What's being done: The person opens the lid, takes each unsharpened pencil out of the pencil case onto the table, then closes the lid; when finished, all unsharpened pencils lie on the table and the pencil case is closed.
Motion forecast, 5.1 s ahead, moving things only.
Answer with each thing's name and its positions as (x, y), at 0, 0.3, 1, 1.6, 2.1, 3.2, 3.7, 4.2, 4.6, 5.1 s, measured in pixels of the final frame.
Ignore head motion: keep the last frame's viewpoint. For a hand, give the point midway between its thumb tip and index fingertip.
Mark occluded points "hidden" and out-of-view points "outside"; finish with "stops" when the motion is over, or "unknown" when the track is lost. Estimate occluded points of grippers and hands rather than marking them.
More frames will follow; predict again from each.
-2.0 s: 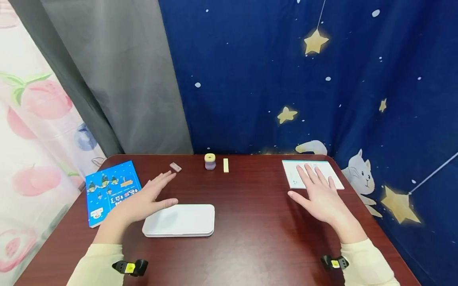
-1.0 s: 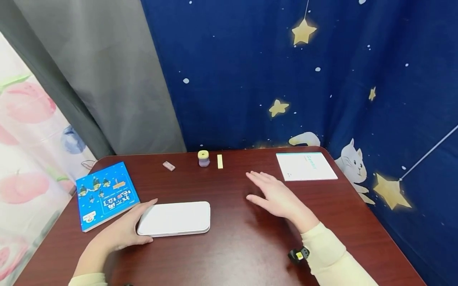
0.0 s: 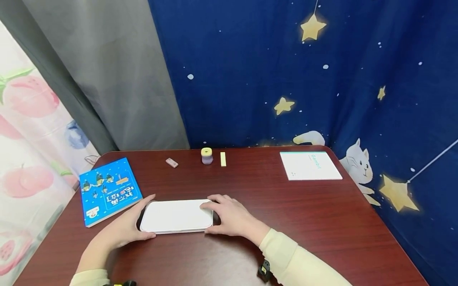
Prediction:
white pencil case: (177, 216) (177, 216) (177, 216) (177, 216) (176, 216) (178, 206) (179, 203) stops
left hand: (152, 214) (151, 216) (152, 217) (152, 216) (151, 214) (143, 209) (146, 208) stops
right hand: (198, 220) (197, 221) (198, 221) (197, 221) (197, 214) (201, 186) (204, 182) (207, 180) (209, 180) (200, 203)

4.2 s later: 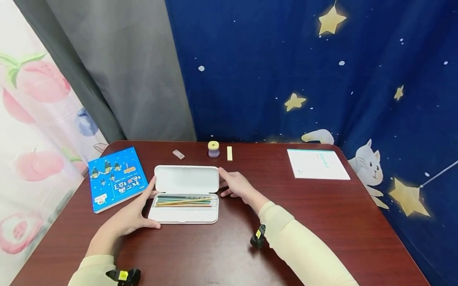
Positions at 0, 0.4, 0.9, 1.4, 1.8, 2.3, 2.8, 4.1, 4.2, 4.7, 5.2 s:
yellow pencil: (185, 203) (185, 203) (185, 203) (184, 202) (185, 202) (186, 198) (195, 187) (258, 178) stops
right hand: (213, 174) (216, 175) (206, 197) (205, 200) (204, 200) (205, 198) (219, 187) (274, 180) unknown

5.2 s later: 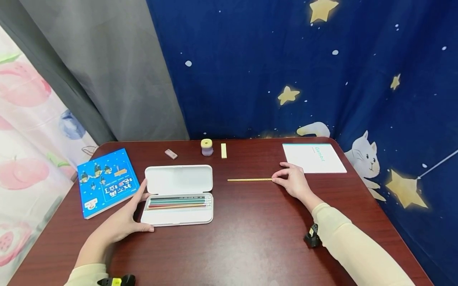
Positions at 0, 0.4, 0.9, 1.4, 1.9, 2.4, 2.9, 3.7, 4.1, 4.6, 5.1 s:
yellow pencil: (177, 207) (177, 207) (177, 207) (177, 207) (177, 207) (177, 207) (177, 206) (177, 205) (177, 204) (187, 188) (219, 176)
right hand: (270, 180) (270, 180) (266, 168) (230, 175) (210, 191) (203, 202) (201, 206) (200, 207) (201, 203) (214, 186) (244, 175)

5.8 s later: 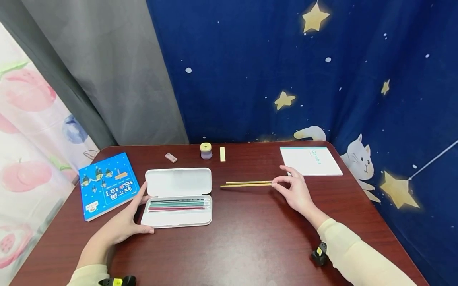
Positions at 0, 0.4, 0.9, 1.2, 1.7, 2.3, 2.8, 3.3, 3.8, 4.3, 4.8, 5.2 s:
red pencil: (177, 210) (177, 210) (177, 210) (177, 210) (177, 210) (177, 210) (177, 210) (177, 210) (177, 210) (177, 209) (177, 208) (181, 195)
right hand: (269, 185) (272, 189) (274, 191) (273, 191) (273, 190) (273, 181) (235, 174) (201, 206) (198, 211) (200, 210) (196, 209) (205, 195)

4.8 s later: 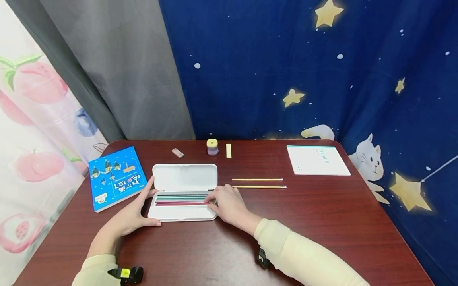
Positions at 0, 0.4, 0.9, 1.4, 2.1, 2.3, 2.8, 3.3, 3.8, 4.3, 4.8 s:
red pencil: (183, 203) (187, 191) (242, 176) (256, 189) (260, 194) stops
right hand: (201, 205) (211, 191) (258, 178) (272, 191) (276, 196) (275, 196) (275, 195) (267, 188) (229, 189) (207, 208) (208, 208)

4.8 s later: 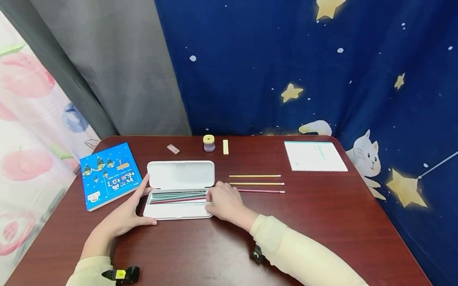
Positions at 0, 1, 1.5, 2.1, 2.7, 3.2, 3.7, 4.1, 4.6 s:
dark blue pencil: (180, 199) (181, 199) (215, 172) (247, 183) (255, 197) stops
right hand: (205, 206) (203, 196) (239, 175) (267, 185) (274, 197) (276, 200) (276, 199) (275, 198) (249, 182)

